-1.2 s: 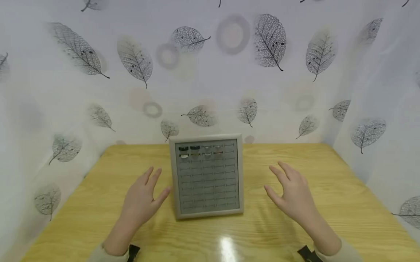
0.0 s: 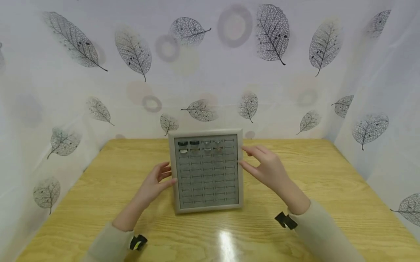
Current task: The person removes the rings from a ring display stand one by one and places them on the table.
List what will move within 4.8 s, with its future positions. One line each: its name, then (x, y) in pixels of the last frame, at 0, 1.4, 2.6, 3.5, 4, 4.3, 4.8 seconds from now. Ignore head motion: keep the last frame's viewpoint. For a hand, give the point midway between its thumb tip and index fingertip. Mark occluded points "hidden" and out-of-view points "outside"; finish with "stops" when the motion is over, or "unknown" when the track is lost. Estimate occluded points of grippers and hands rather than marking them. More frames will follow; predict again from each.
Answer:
thin silver ring: (218, 142) (218, 141) (226, 146) (257, 165) (257, 180) (257, 184) hidden
right hand: (240, 156) (216, 142) (228, 146) (255, 165) (257, 179) (257, 184) (259, 187)

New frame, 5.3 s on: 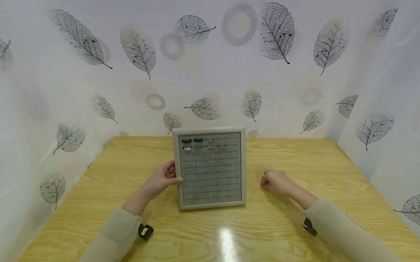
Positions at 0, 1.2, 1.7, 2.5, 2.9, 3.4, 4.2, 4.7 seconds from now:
gold ring: (221, 146) (221, 146) (221, 146) (221, 146) (221, 146) (223, 148) (232, 153) (259, 172)
right hand: (262, 187) (251, 159) (231, 151) (222, 147) (221, 147) (224, 149) (233, 156) (258, 174)

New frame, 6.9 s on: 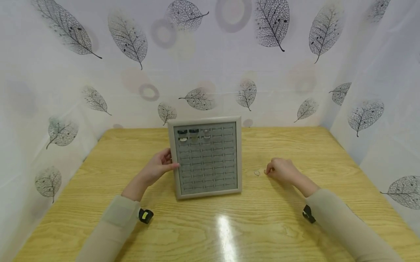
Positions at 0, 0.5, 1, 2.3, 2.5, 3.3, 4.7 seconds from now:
silver gemstone ring: (206, 130) (206, 130) (206, 130) (206, 130) (205, 131) (205, 131) (238, 141)
right hand: (268, 174) (268, 172) (263, 160) (208, 133) (205, 133) (205, 131) (240, 143)

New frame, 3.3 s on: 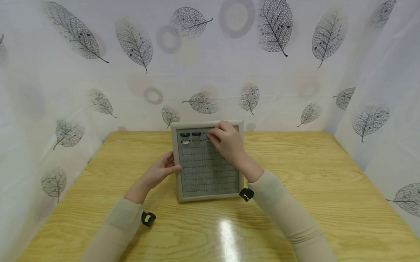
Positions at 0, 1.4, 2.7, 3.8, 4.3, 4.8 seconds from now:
silver gemstone ring: (207, 134) (241, 145) (260, 185) (261, 189) stops
right hand: (208, 134) (242, 146) (260, 188) stops

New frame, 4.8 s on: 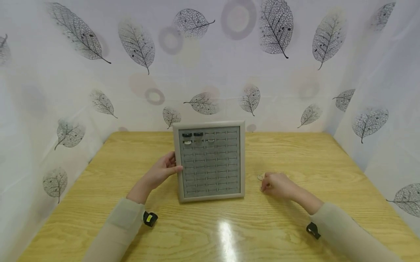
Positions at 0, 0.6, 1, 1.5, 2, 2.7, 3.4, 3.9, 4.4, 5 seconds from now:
silver band ring: (211, 140) (211, 140) (211, 140) (211, 140) (210, 141) (210, 141) (215, 142) (238, 150) (262, 164) (273, 187)
right hand: (263, 191) (260, 171) (245, 158) (222, 145) (210, 142) (209, 140) (215, 143) (240, 154) (264, 169) (272, 189)

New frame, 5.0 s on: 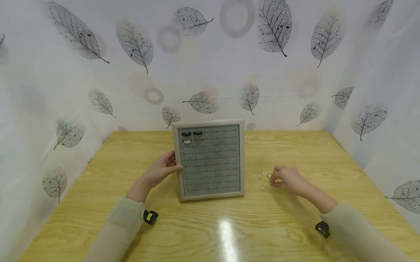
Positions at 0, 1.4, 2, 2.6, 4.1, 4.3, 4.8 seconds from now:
right hand: (272, 187) (270, 181) (254, 165) (226, 148) (196, 136) stops

